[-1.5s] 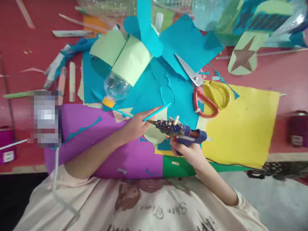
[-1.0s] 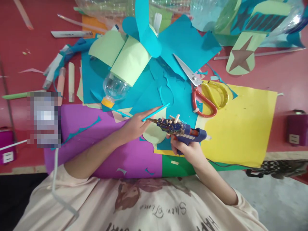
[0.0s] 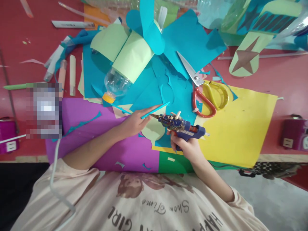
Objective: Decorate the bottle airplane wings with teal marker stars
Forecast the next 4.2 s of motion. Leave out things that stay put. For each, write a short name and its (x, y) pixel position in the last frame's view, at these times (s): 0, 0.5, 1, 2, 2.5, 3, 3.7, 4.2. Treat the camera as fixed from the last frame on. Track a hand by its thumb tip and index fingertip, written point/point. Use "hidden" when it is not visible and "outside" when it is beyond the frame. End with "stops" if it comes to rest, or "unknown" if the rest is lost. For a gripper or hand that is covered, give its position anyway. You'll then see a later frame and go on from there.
dark blue hot glue gun: (182, 127) (185, 126) (188, 126) (191, 125) (193, 125) (196, 124) (199, 123) (200, 123)
right hand: (171, 136)/(170, 136) (174, 136)/(171, 135) (176, 135)/(177, 134) (179, 135)/(179, 135) (181, 134)/(182, 133) (182, 132)/(181, 132) (185, 132)/(187, 133) (185, 132)/(184, 131)

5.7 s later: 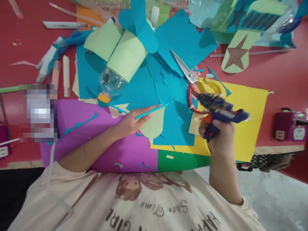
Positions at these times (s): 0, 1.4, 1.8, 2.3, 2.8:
dark blue hot glue gun: (220, 111) (254, 106) stops
light green paper wing with teal edge: (154, 124) (168, 108) (172, 108) (169, 113) (179, 118)
plastic bottle airplane: (127, 56) (127, 56) (127, 56) (140, 70) (156, 91)
left hand: (156, 115)/(163, 107) (162, 138)/(162, 138) (84, 59)/(93, 68) (130, 92)/(125, 86) (148, 112)/(141, 114)
right hand: (210, 121)/(206, 116) (171, 94)/(172, 99) (174, 95)/(175, 96) (170, 101)/(169, 104) (178, 105)/(172, 108)

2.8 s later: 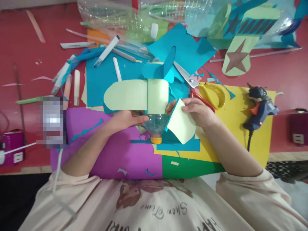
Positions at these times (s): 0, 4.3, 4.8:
light green paper wing with teal edge: (182, 122) (184, 102) (186, 101)
right hand: (180, 110)/(174, 113) (170, 89)/(173, 95) (174, 86)/(173, 92)

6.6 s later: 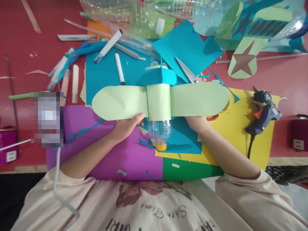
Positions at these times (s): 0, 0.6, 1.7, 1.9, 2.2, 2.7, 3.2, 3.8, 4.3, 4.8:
left hand: (144, 114)/(137, 124) (145, 115)/(136, 125) (144, 113)/(136, 124) (144, 110)/(136, 124) (145, 111)/(137, 123) (148, 111)/(139, 123) (150, 110)/(140, 125) (145, 110)/(139, 123) stops
right hand: (185, 100)/(172, 103) (172, 113)/(177, 121) (173, 119)/(169, 115) (172, 120)/(164, 108) (170, 119)/(163, 107) (170, 119)/(162, 108) (170, 120)/(162, 108) (170, 120)/(160, 106) (169, 120)/(162, 107) (171, 104)/(175, 116)

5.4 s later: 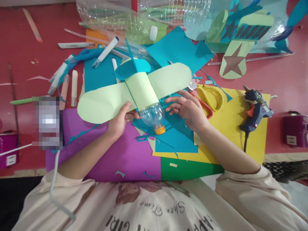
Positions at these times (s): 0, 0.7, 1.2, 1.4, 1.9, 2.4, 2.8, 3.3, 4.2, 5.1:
light green paper wing with teal edge: (170, 79) (128, 54) (131, 54) (131, 54) (134, 46) (141, 42) stops
plastic bottle airplane: (141, 90) (116, 73) (117, 71) (117, 71) (132, 70) (136, 66) stops
notched teal paper sheet: (180, 49) (180, 49) (180, 49) (180, 49) (170, 52) (148, 102) (165, 127) (163, 126) (155, 122) (155, 121)
left hand: (130, 100)/(135, 111) (118, 95)/(125, 95) (139, 125)/(140, 122) (121, 99)/(118, 100) (135, 105)/(137, 93) (125, 98)/(133, 95) (137, 109)/(140, 109) (146, 117)/(147, 107) (136, 107)/(138, 104) (128, 107)/(131, 111)
right hand: (177, 97)/(170, 97) (179, 97)/(173, 87) (170, 100)/(171, 82) (172, 99)/(173, 81) (183, 100)/(179, 77) (164, 143)/(156, 144) (170, 112)/(168, 111) (173, 111)/(168, 114) (171, 108)/(168, 104) (179, 110)/(171, 120)

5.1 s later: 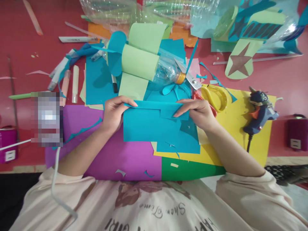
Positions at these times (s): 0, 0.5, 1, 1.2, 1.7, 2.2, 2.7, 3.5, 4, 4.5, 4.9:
notched teal paper sheet: (158, 120) (161, 135) (164, 128) (166, 130) (167, 132) (167, 132) (167, 132) (167, 133) (166, 135) (166, 132) (165, 131)
left hand: (130, 105)/(133, 110) (137, 117)/(146, 123) (137, 112)/(148, 115) (136, 111)/(148, 104) (148, 113)/(152, 113) (147, 114)/(152, 113) (149, 113)/(152, 113) (149, 117)/(151, 114) (150, 119)/(149, 115) (145, 115)/(142, 111) (147, 114)/(146, 113)
right hand: (182, 110)/(174, 119) (173, 108)/(163, 114) (156, 115)/(159, 120) (157, 117)/(162, 121) (156, 119)/(161, 122) (156, 120)/(160, 121) (156, 120)/(161, 121) (153, 121)/(159, 123) (150, 120)/(155, 123) (169, 114)/(175, 117) (162, 115)/(168, 119)

